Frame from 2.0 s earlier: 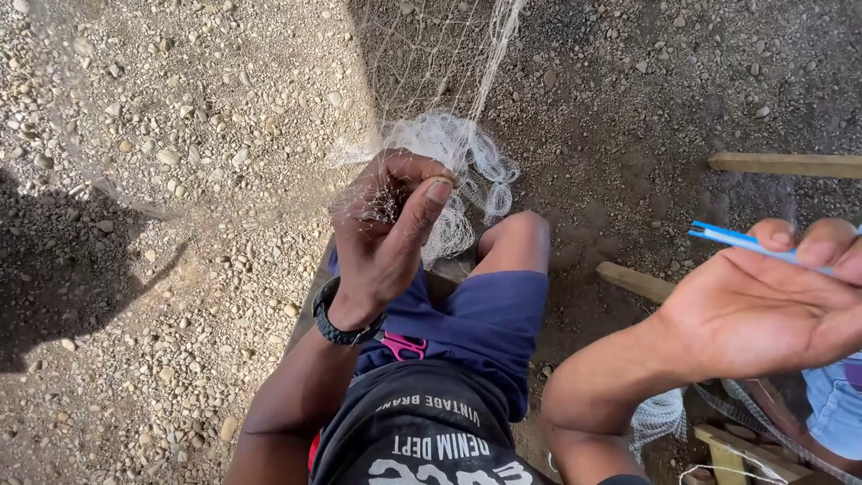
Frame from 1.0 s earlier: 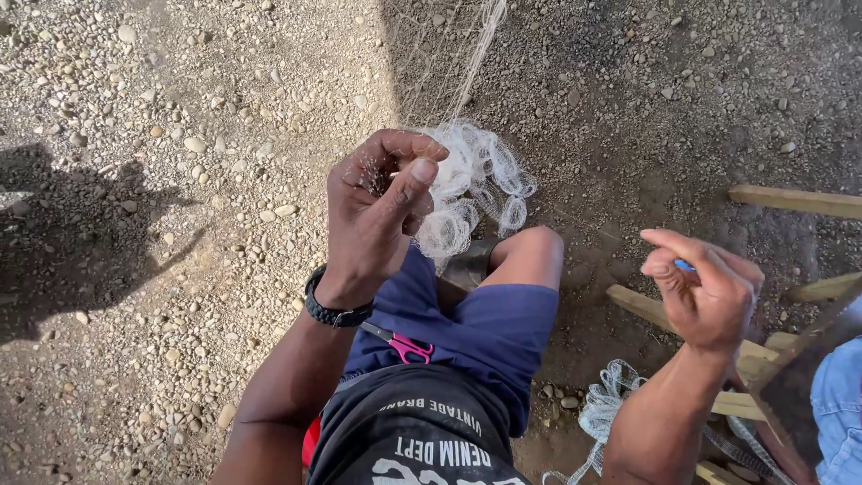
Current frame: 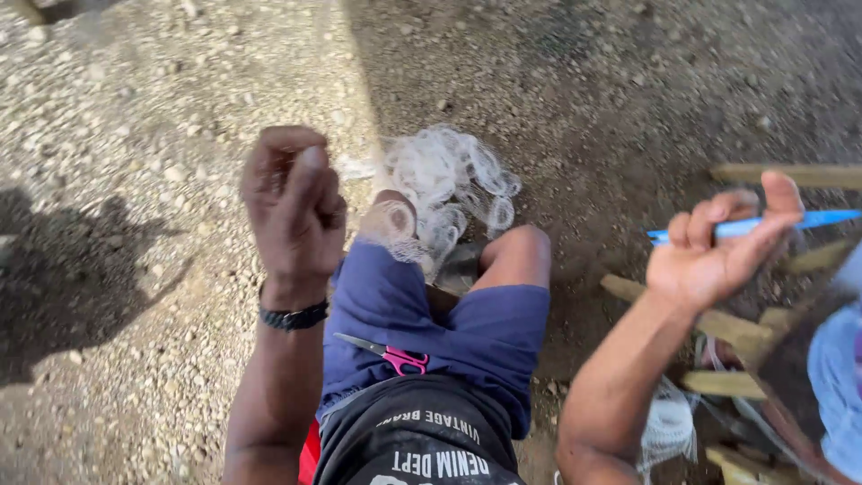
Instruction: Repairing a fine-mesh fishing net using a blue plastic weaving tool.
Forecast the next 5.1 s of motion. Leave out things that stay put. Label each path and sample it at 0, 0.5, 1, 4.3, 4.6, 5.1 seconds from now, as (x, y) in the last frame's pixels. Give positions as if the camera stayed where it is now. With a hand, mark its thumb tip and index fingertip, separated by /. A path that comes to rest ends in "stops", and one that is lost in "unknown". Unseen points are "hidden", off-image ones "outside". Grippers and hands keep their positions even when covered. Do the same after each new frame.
blue plastic netting needle: (749, 226) (696, 241) (724, 255) (533, 247) (565, 243) (616, 226)
fine-mesh white fishing net: (411, 175) (381, 188) (426, 182) hidden hidden hidden
left hand: (320, 151)/(321, 154) (294, 127)/(294, 120) (279, 126)/(276, 123) unknown
right hand: (788, 226)/(773, 181) (726, 227)/(692, 210) (773, 259)/(771, 232) (524, 245)/(537, 255) (555, 241)/(553, 259) (655, 224)/(642, 192)

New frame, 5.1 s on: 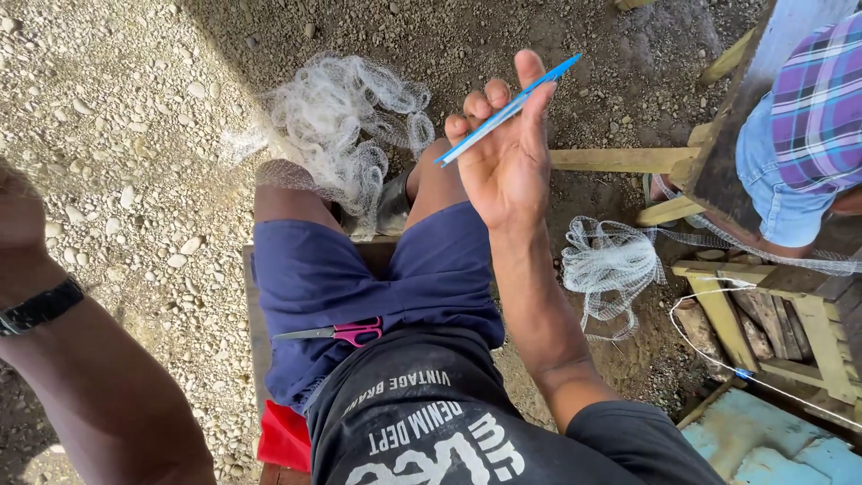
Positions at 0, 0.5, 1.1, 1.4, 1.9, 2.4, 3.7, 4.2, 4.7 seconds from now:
blue plastic netting needle: (509, 110) (565, 59) (616, 9) (623, 34) (386, 167) (371, 168) (473, 130) (489, 118) (269, 368)
fine-mesh white fishing net: hidden (340, 124) (340, 126) (340, 125) (304, 130) (256, 144) (248, 151) (94, 116) (180, 96)
right hand: (548, 92)/(524, 58) (623, 46)/outside outside (700, 22)/outside (391, 177)/(356, 141) (385, 174)/(361, 165) (496, 119)/(470, 125) (491, 123)/(466, 115) (279, 370)/(239, 331)

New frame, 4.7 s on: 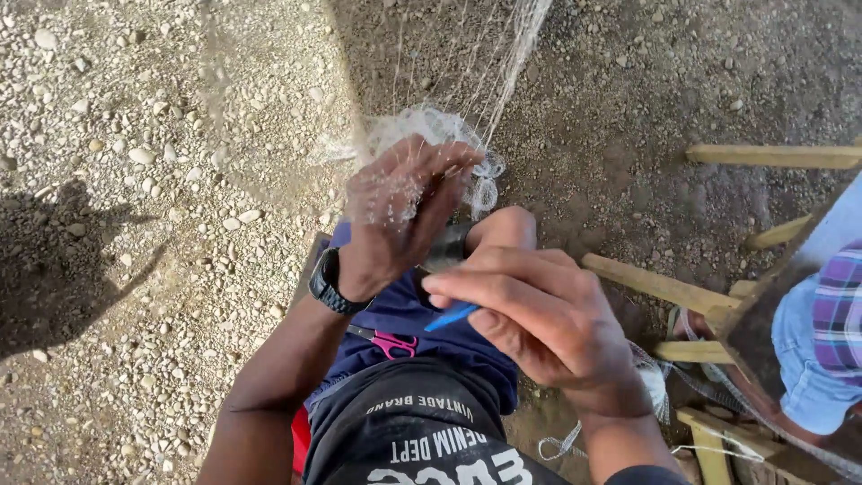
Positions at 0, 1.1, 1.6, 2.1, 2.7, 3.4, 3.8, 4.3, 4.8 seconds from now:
blue plastic netting needle: (454, 315) (489, 169) (651, 66) (636, 134) (622, 194) (618, 347) (500, 235) (413, 153) (450, 179)
fine-mesh white fishing net: (431, 108) (379, 95) (378, 101) (372, 96) (399, 110) (427, 94) (393, 99) (356, 85) (403, 83)
left hand: (459, 176)/(468, 157) (411, 169)/(424, 162) (407, 191)/(414, 163) (412, 183)/(409, 165) (403, 172)/(431, 164) (430, 213)/(437, 186) (378, 172)/(380, 164) (355, 163)/(368, 172) (422, 178)/(430, 165)
right hand: (476, 316)/(429, 282) (505, 206)/(491, 187) (856, 17)/(798, 53) unknown

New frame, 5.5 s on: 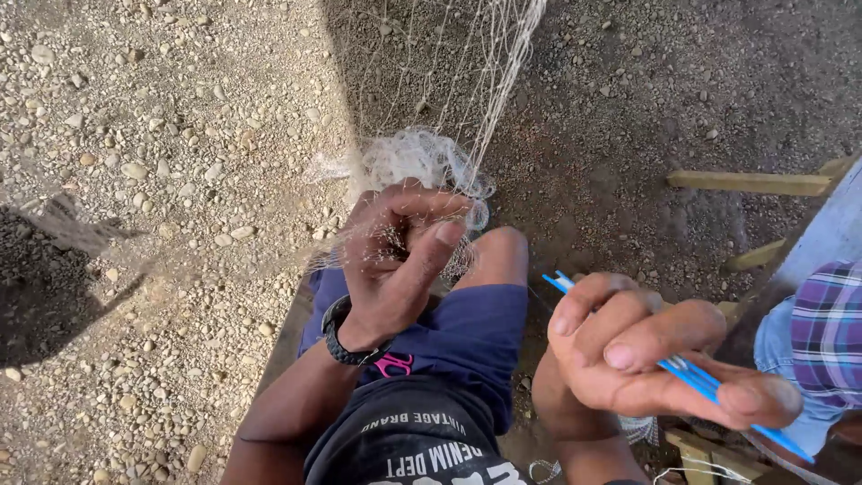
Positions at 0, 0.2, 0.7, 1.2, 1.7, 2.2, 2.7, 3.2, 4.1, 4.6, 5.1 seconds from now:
blue plastic netting needle: (677, 366) (730, 352) (683, 420) (502, 257) (439, 243) (443, 149) (353, 141) (390, 158) (670, 171) (570, 264) (541, 245)
fine-mesh white fishing net: (424, 128) (414, 134) (446, 148) (465, 121) (425, 87) (240, 126) (321, 80) (363, 91) (419, 98) (441, 123) (446, 159)
left hand: (454, 225)/(461, 210) (449, 229)/(453, 212) (483, 253)/(482, 239) (472, 173)/(500, 159) (390, 99)/(423, 88) (226, 122)/(265, 107) (282, 169)/(330, 170) (318, 171)/(359, 168) (392, 180)/(408, 177) (416, 171)/(443, 162) (442, 196)/(433, 180)
right hand: (744, 424)/(681, 394) (799, 418)/(715, 357) (694, 435)/(682, 427) (448, 277)/(493, 225) (449, 225)/(436, 222) (457, 150)/(402, 131) (365, 138)/(361, 129) (401, 149)/(392, 138) (707, 168)/(692, 161) (576, 259)/(569, 243) (547, 252)/(532, 247)

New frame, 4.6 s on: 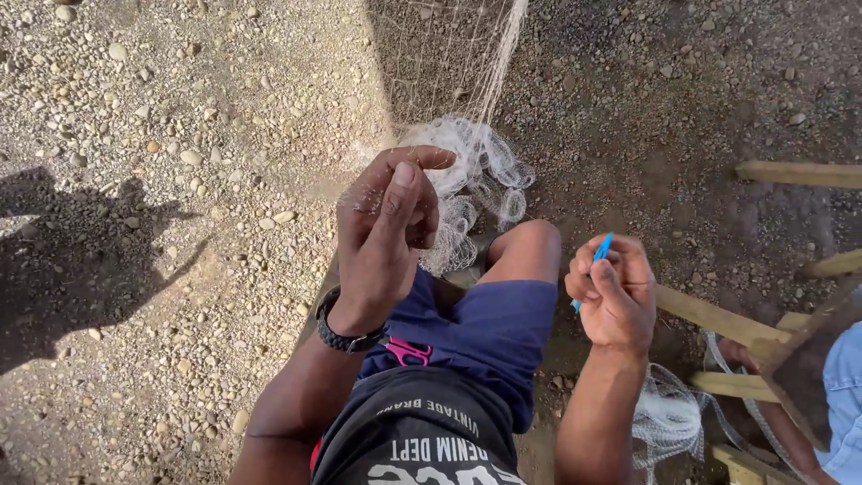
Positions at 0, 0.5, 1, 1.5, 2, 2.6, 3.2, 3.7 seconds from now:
blue plastic netting needle: (594, 265) (562, 243) (557, 260) (408, 420) (430, 191) (728, 189) (655, 255) (529, 338)
fine-mesh white fishing net: (438, 115) (448, 152) (418, 142) (417, 135) (384, 114) (359, 117) (368, 115) (421, 124)
left hand: (410, 166)/(443, 156) (441, 192)/(435, 174) (427, 186)/(425, 172) (445, 219)/(428, 193) (363, 179)/(410, 210) (349, 174)/(366, 162) (347, 172)/(360, 164) (414, 180)/(428, 171)
right hand: (601, 261)/(595, 242) (568, 251)/(553, 244) (541, 255)/(541, 251) (450, 409)/(407, 378) (440, 197)/(421, 176) (816, 192)/(796, 174) (626, 230)/(609, 221) (505, 320)/(492, 300)

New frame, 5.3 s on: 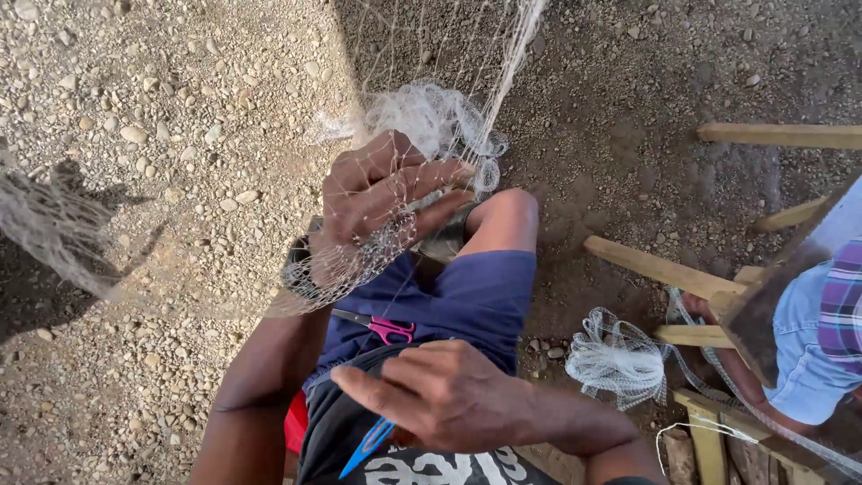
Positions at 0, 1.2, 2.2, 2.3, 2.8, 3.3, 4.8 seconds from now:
blue plastic netting needle: (369, 446) (424, 206) (721, 239) (751, 288) (531, 323) (540, 294) (481, 236)
fine-mesh white fishing net: (424, 128) (418, 79) (371, 81) (371, 80) (411, 91) (397, 89) (438, 118)
left hand: (381, 162)/(403, 176) (444, 182)/(449, 167) (414, 167)/(411, 147) (412, 159)/(409, 147) (409, 145)/(408, 124) (388, 131)/(417, 133) (391, 170)/(413, 145)
right hand: (363, 430)/(341, 367) (442, 253)/(441, 187) (681, 244)/(684, 206) (697, 261)/(684, 240) (519, 308)/(495, 298) (516, 285)/(497, 270) (450, 193)/(454, 186)

